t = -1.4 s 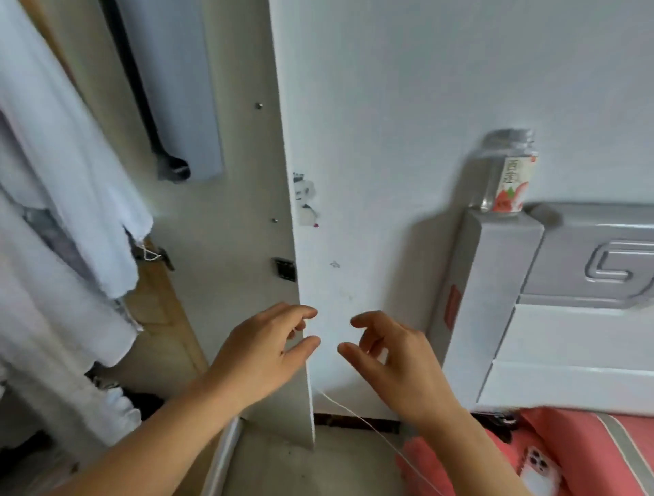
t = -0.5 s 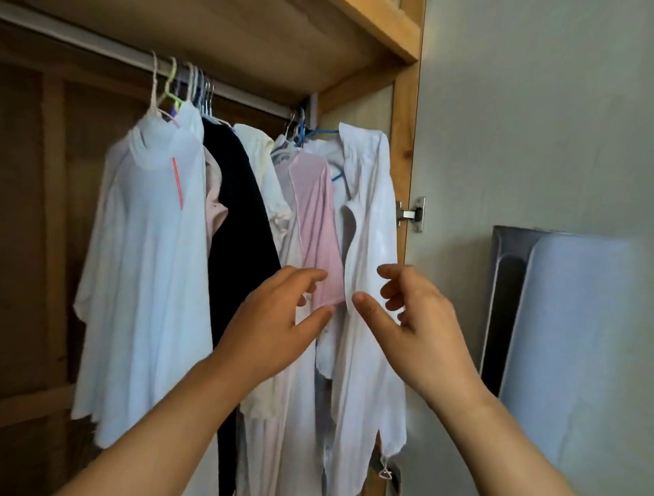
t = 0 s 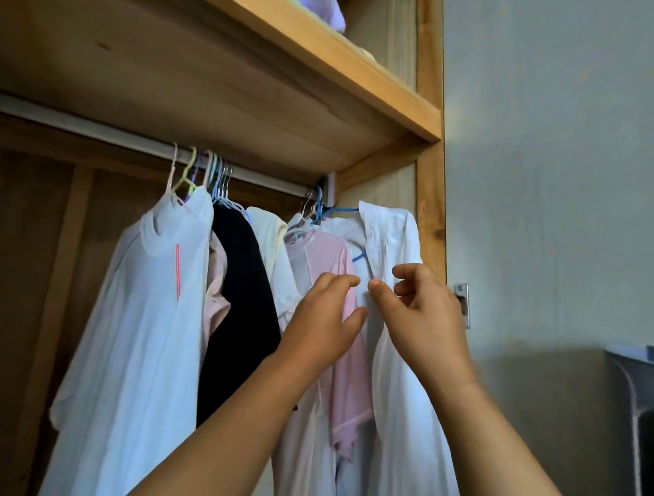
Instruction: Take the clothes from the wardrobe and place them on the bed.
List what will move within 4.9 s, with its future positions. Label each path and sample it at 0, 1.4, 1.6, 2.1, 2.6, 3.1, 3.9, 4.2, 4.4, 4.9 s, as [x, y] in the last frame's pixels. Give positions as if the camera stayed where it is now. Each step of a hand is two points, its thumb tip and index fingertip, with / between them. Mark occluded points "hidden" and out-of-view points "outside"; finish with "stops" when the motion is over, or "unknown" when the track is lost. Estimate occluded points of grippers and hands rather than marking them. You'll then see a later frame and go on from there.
pink and white T-shirt on white hanger: [327, 394] [305, 290] [300, 284] [299, 307] [299, 330] [288, 327] [286, 292] [286, 288] [287, 290] [288, 304]
left hand: [367, 302]/[362, 274] [298, 264]/[298, 245] [300, 260]/[297, 241] [304, 256]/[301, 244] [301, 249]/[299, 230] [285, 250]/[281, 227] [272, 250]/[275, 228] [271, 253]/[275, 231] [277, 253]/[279, 232] [284, 252]/[284, 232]
right hand: [374, 277]/[390, 261] [332, 237]/[338, 245] [333, 221]/[338, 227] [340, 232]/[355, 242] [342, 227]/[358, 236] [343, 233]/[359, 245] [337, 221]/[345, 229] [331, 222]/[340, 227] [331, 227]/[338, 233] [313, 236]/[329, 229]

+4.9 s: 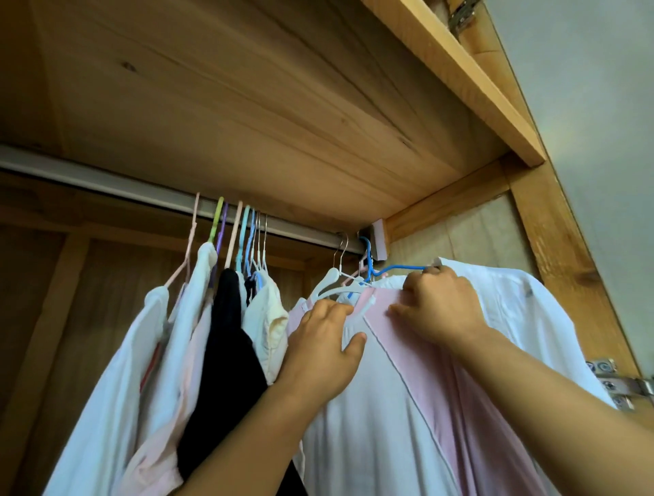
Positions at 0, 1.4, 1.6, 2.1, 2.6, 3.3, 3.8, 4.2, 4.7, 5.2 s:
pink and white T-shirt on white hanger: [393, 409] [421, 458] outside hidden hidden hidden hidden hidden hidden hidden
left hand: [363, 324]/[354, 295] [359, 346]/[338, 299] [389, 352]/[357, 300] outside unknown
right hand: [391, 296]/[408, 285] [485, 338]/[492, 327] [588, 418]/[607, 410] unknown

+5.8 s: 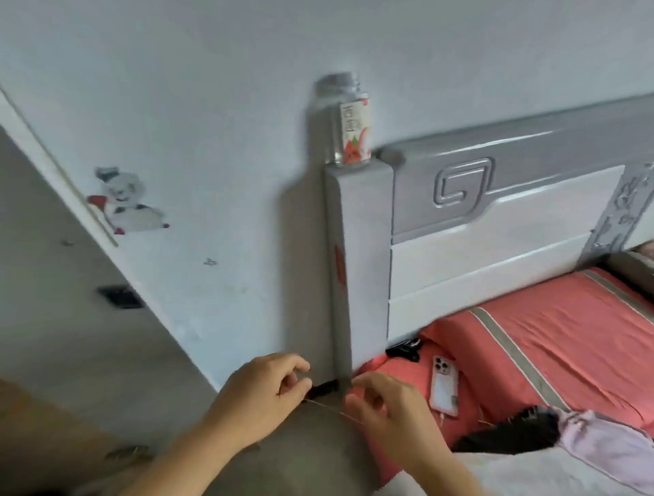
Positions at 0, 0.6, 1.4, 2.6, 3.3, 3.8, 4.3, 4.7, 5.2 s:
white skirt on wire hanger: outside outside outside hidden hidden outside outside outside [56, 437]
left hand: [313, 380]/[315, 367] outside unknown
right hand: [348, 400]/[345, 383] outside unknown

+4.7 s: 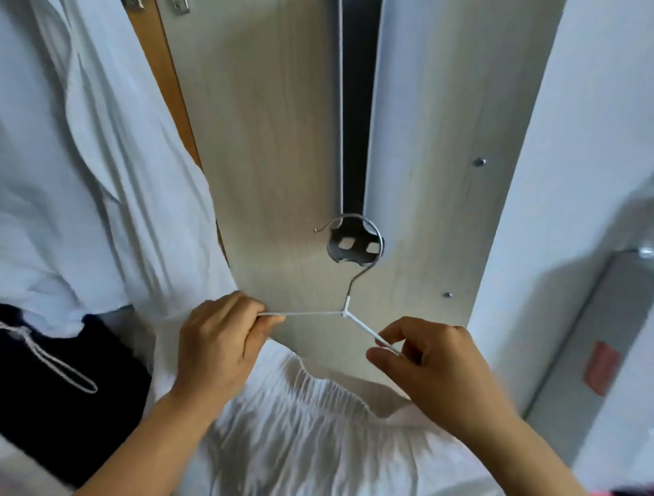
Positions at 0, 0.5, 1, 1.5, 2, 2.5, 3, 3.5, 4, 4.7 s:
white skirt on wire hanger: [317, 440] outside outside hidden hidden hidden hidden hidden hidden hidden
left hand: [275, 300]/[253, 320] [483, 368]/[464, 371] outside unknown
right hand: [368, 352]/[381, 359] [600, 455]/[632, 482] unknown

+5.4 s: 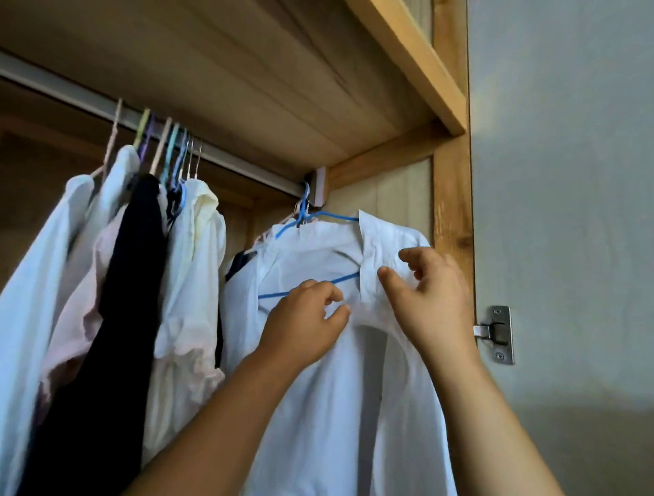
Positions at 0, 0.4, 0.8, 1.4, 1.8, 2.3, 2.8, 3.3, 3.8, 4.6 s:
white shirt on blue hanger: [342, 368] [345, 334] [331, 319] [344, 383] outside outside hidden hidden hidden hidden
left hand: [348, 302]/[341, 296] [318, 281]/[316, 277] [301, 285]/[299, 280] [310, 296]/[309, 291] [304, 328]/[295, 294] outside unknown
right hand: [383, 265]/[397, 249] [361, 226]/[372, 217] [372, 215]/[369, 214] [387, 280]/[388, 278] [458, 420]/[459, 429] outside unknown

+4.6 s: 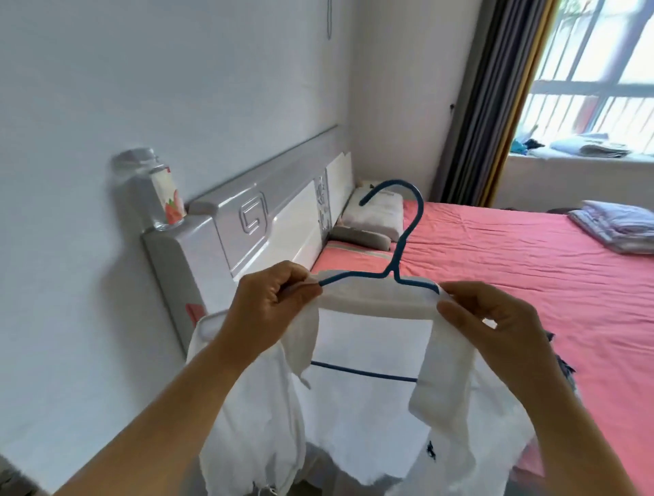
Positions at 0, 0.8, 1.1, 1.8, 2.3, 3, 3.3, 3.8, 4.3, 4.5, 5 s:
white shirt on blue hanger: [363, 399] [478, 311] [473, 325] [446, 339] [446, 339] [446, 339] hidden hidden hidden hidden hidden
left hand: [321, 288]/[317, 287] [458, 241]/[454, 237] [459, 265]/[457, 261] [432, 287]/[429, 287] [359, 303]/[358, 301] outside unknown
right hand: [437, 305]/[435, 291] [526, 256]/[526, 254] [514, 281]/[513, 282] [460, 293]/[460, 290] [371, 300]/[367, 297] outside unknown

